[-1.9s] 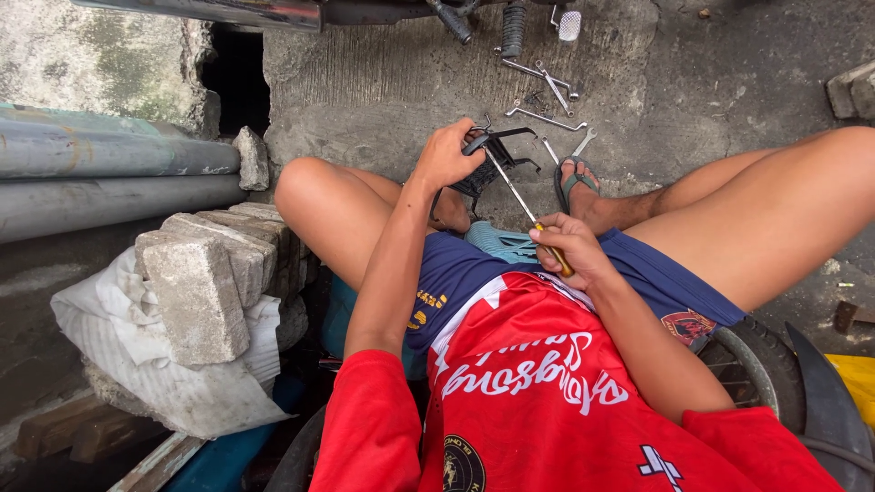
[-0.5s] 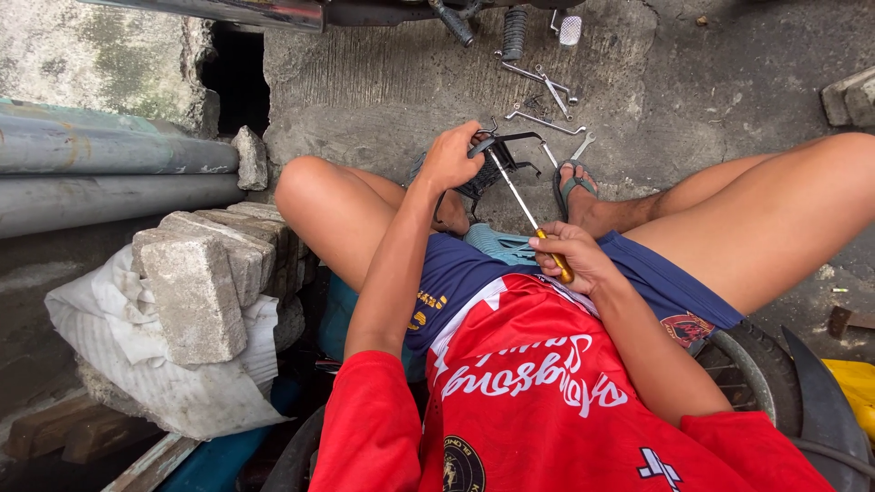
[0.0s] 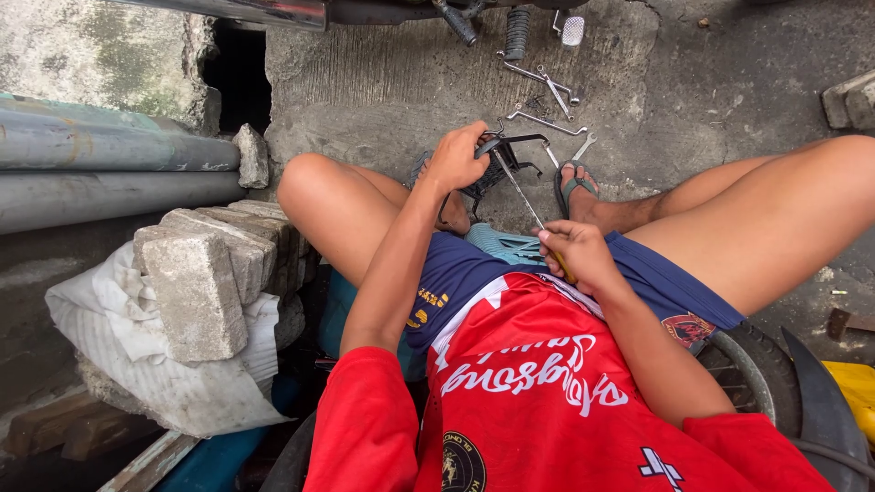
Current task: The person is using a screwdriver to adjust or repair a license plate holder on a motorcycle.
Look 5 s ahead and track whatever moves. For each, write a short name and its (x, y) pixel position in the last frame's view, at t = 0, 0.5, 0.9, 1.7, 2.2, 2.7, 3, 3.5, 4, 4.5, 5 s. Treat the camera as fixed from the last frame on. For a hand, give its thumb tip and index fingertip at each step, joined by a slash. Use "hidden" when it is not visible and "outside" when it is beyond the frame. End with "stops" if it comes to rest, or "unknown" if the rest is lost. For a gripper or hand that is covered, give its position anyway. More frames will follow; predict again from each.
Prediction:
yellow-handled screwdriver: (535, 216) (539, 212) (540, 216) (544, 214) (548, 217) (551, 216) (553, 211) (556, 207) (551, 211) stops
black metal mesh holder bracket: (491, 168) (494, 166) (496, 167) (500, 164) (504, 161) stops
right hand: (545, 233)/(541, 230) (548, 236)/(555, 226) (550, 229)/(543, 225) (549, 236)/(553, 225) (552, 239)/(552, 228) (560, 228)/(546, 227) (560, 231)/(560, 219) (565, 235)/(571, 222) (559, 235)/(561, 223) (560, 227)/(555, 225) (563, 221)/(547, 218)

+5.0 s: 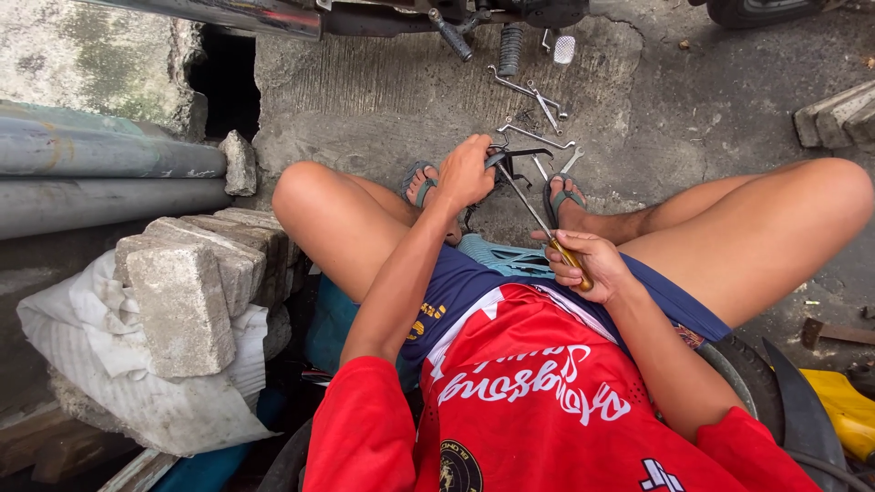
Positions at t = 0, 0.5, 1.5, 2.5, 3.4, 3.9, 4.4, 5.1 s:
yellow-handled screwdriver: (544, 227) (542, 226) (550, 218) (578, 217) (588, 153) (583, 154) stops
left hand: (491, 168)/(489, 156) (490, 168)/(488, 156) (493, 170)/(491, 158) (492, 165)/(486, 151) (475, 159)/(482, 143) stops
right hand: (556, 234)/(541, 231) (554, 234)/(540, 229) (555, 240)/(556, 231) (585, 240)/(576, 237) (570, 188)/(574, 177) (572, 193)/(572, 183) stops

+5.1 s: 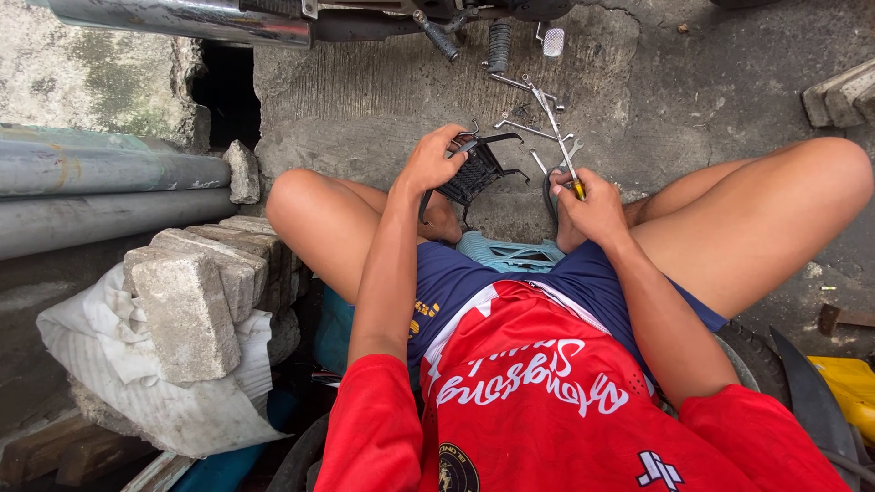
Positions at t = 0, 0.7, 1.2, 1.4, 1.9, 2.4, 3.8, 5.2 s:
yellow-handled screwdriver: (565, 150) (557, 165) (517, 205) (514, 199) (514, 198) (512, 203) (518, 199) (516, 195)
right hand: (558, 190)/(559, 180) (558, 200)/(565, 190) (538, 230)/(531, 214) (536, 226)/(531, 209) (533, 225)/(530, 208) (524, 231)/(521, 212) (534, 228)/(531, 204) (535, 224)/(529, 200)

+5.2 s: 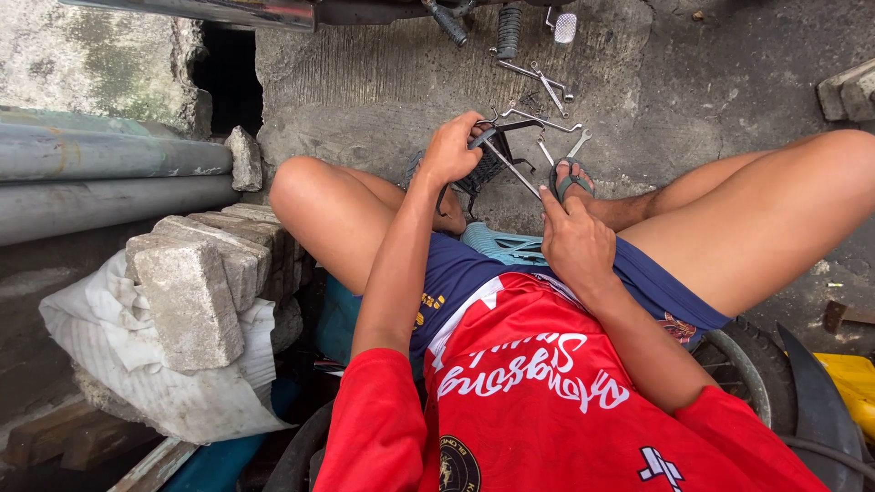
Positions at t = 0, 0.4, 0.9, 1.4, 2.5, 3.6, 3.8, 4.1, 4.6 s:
yellow-handled screwdriver: (529, 186) (534, 186) (535, 187) (535, 186) (529, 192) (586, 115) (573, 104) (551, 127) (559, 122)
black metal mesh holder bracket: (483, 163) (482, 161) (484, 161) (484, 162) (483, 163) (493, 162) (516, 169) (532, 175) (520, 171)
left hand: (476, 151)/(486, 129) (474, 150)/(483, 127) (475, 151)/(483, 128) (475, 151)/(483, 128) (476, 149)/(483, 127) (492, 149)/(489, 131) (512, 167)/(513, 148) (524, 177)/(527, 157) (483, 154)/(483, 143)
right hand: (548, 216)/(542, 191) (552, 218)/(546, 193) (551, 218)/(545, 192) (551, 216)/(546, 190) (549, 226)/(537, 198) (588, 161)/(591, 151) (565, 154)/(568, 145) (548, 174)/(552, 164) (564, 170)/(566, 161)

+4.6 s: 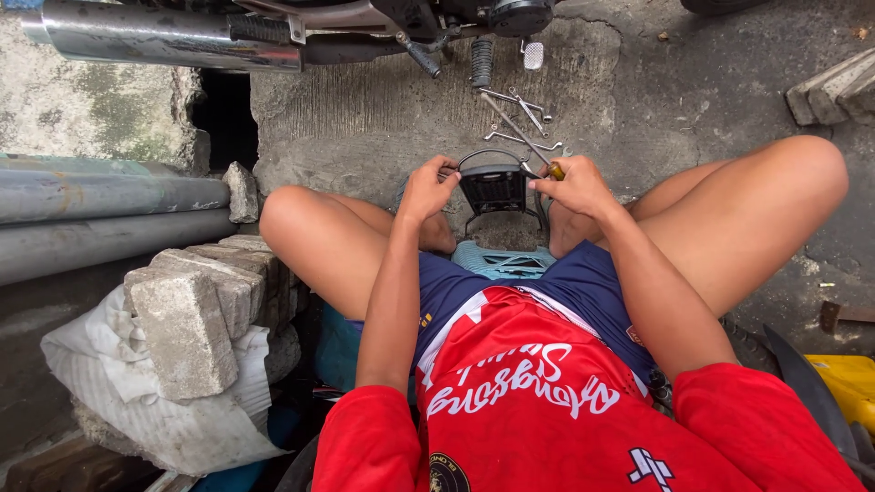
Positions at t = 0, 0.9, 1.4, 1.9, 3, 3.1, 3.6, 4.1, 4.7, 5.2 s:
yellow-handled screwdriver: (528, 142) (538, 134) (536, 140) (538, 137) (542, 135) stops
left hand: (458, 176)/(458, 165) (468, 160)/(465, 165) (476, 169)/(466, 169) (479, 165)/(468, 167) (481, 166)/(469, 166) (481, 166)/(469, 166) (483, 165)/(469, 167) (477, 175)/(469, 167) (475, 173)/(463, 177) (447, 151)/(449, 154)
right hand: (536, 187)/(538, 177) (550, 178)/(551, 172) (550, 178)/(552, 172) (550, 176)/(553, 174) (549, 173)/(555, 168) (550, 173)/(555, 167) (550, 174)/(557, 169) (550, 173)/(556, 174) stops

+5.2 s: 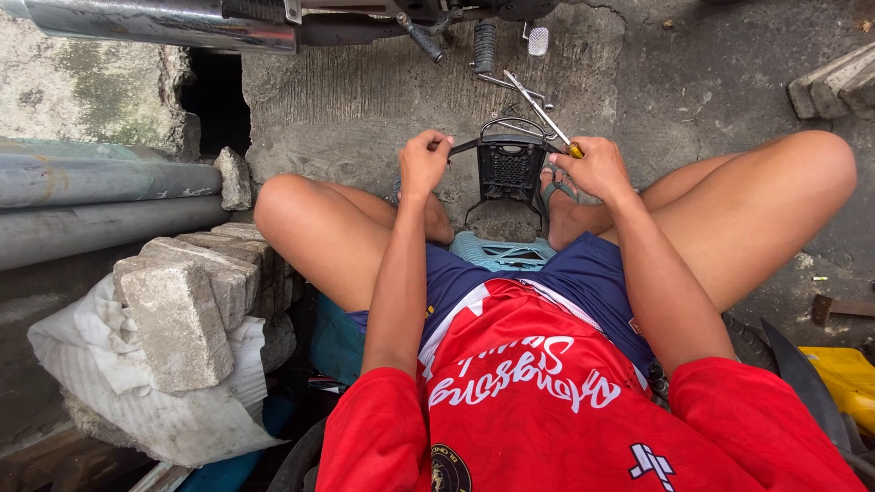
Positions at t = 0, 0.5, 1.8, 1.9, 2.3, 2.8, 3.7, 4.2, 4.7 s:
yellow-handled screwdriver: (547, 119) (550, 118) (549, 127) (549, 126) (538, 128) (534, 132) (531, 141) stops
left hand: (448, 139)/(450, 142) (443, 153)/(442, 161) (476, 152)/(477, 143) (474, 151)/(474, 148) (460, 139)/(469, 151) (465, 149)/(470, 139) (465, 174)/(473, 161) (461, 172)/(466, 165) (468, 170)/(459, 175)

